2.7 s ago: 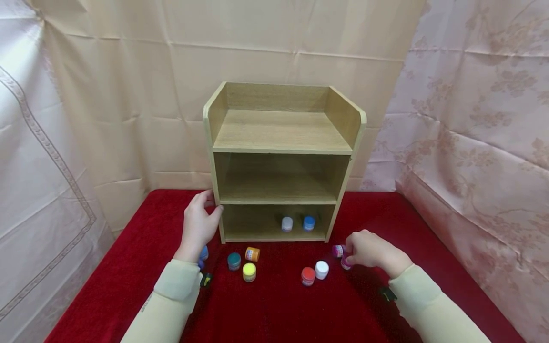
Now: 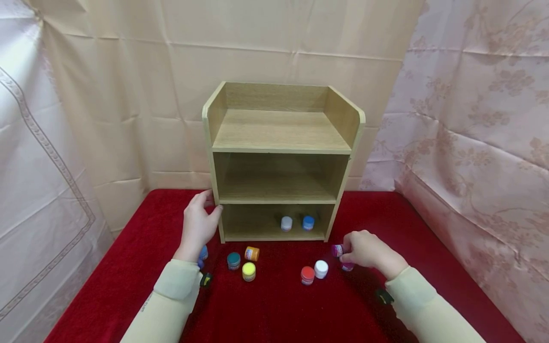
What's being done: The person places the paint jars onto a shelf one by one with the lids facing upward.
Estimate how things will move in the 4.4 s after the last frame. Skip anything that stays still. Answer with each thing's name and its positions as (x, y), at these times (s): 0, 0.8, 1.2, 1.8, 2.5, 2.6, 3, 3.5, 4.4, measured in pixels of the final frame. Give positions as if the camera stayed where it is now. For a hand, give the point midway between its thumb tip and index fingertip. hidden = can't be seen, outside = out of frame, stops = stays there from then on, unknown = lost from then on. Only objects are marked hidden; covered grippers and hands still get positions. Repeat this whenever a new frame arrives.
magenta paint jar: (347, 265) (347, 265) (347, 264) (346, 253) (342, 243) (339, 242) (320, 240) (293, 234) (271, 226)
right hand: (343, 258) (342, 262) (342, 261) (341, 251) (337, 244) (334, 243) (317, 239) (291, 231) (267, 222)

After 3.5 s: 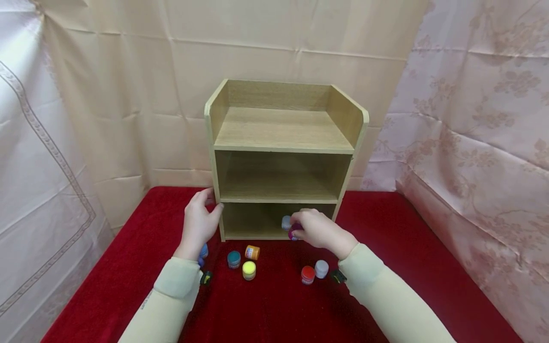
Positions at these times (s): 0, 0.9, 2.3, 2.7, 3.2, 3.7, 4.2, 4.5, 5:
magenta paint jar: (294, 233) (272, 225) (265, 224) stops
right hand: (292, 231) (268, 221) (264, 223) (264, 222) (265, 221) (269, 232) (284, 230) (298, 225) (321, 225)

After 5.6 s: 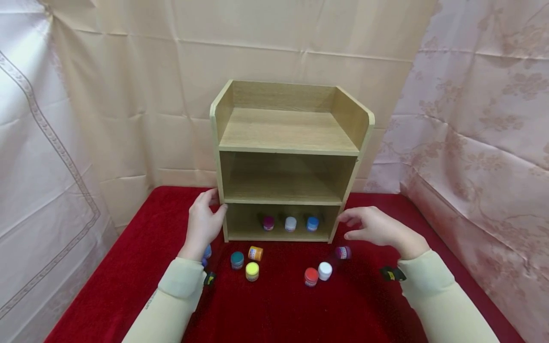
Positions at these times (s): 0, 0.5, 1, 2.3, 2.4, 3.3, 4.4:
purple paint jar: (343, 252) (343, 252) (343, 253) (345, 245) (347, 245) (351, 238) (350, 247)
right hand: (343, 229) (347, 240) (347, 250) (348, 247) (349, 246) (353, 239) (347, 250)

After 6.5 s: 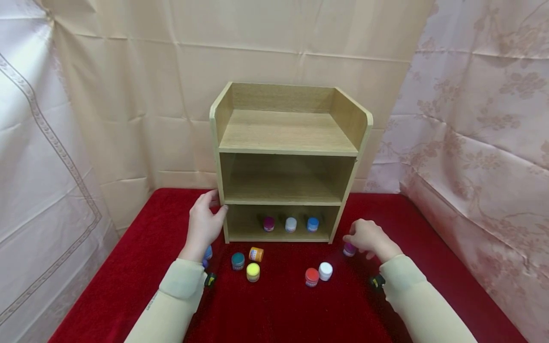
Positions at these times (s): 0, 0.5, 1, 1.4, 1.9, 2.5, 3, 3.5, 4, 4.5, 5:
purple paint jar: (350, 249) (349, 249) (349, 249) (349, 244) (351, 236) (341, 238) (306, 240) (276, 238) (258, 232) (249, 228) (244, 226)
right hand: (348, 238) (345, 243) (346, 245) (347, 242) (348, 233) (338, 236) (304, 236) (274, 233) (258, 226) (249, 222) (246, 223)

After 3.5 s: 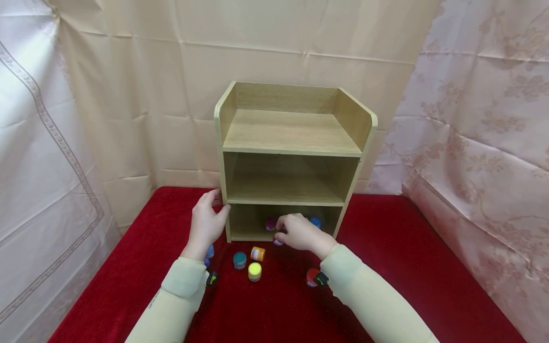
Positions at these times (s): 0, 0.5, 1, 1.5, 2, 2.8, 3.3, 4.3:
purple paint jar: (279, 238) (261, 232) (251, 227) (247, 225) stops
right hand: (276, 233) (260, 225) (251, 222) (248, 222) (246, 222) (250, 225) (266, 235) (321, 237)

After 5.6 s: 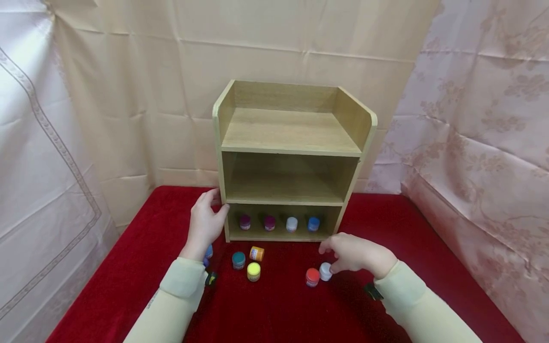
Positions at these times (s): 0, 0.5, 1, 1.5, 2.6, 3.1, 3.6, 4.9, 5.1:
white paint jar: (326, 272) (326, 272) (326, 271) (327, 269) (326, 271) (326, 271) (326, 271) (324, 251) (324, 240)
right hand: (326, 265) (324, 271) (325, 272) (328, 268) (321, 266) (323, 267) (323, 267) (321, 246) (322, 237)

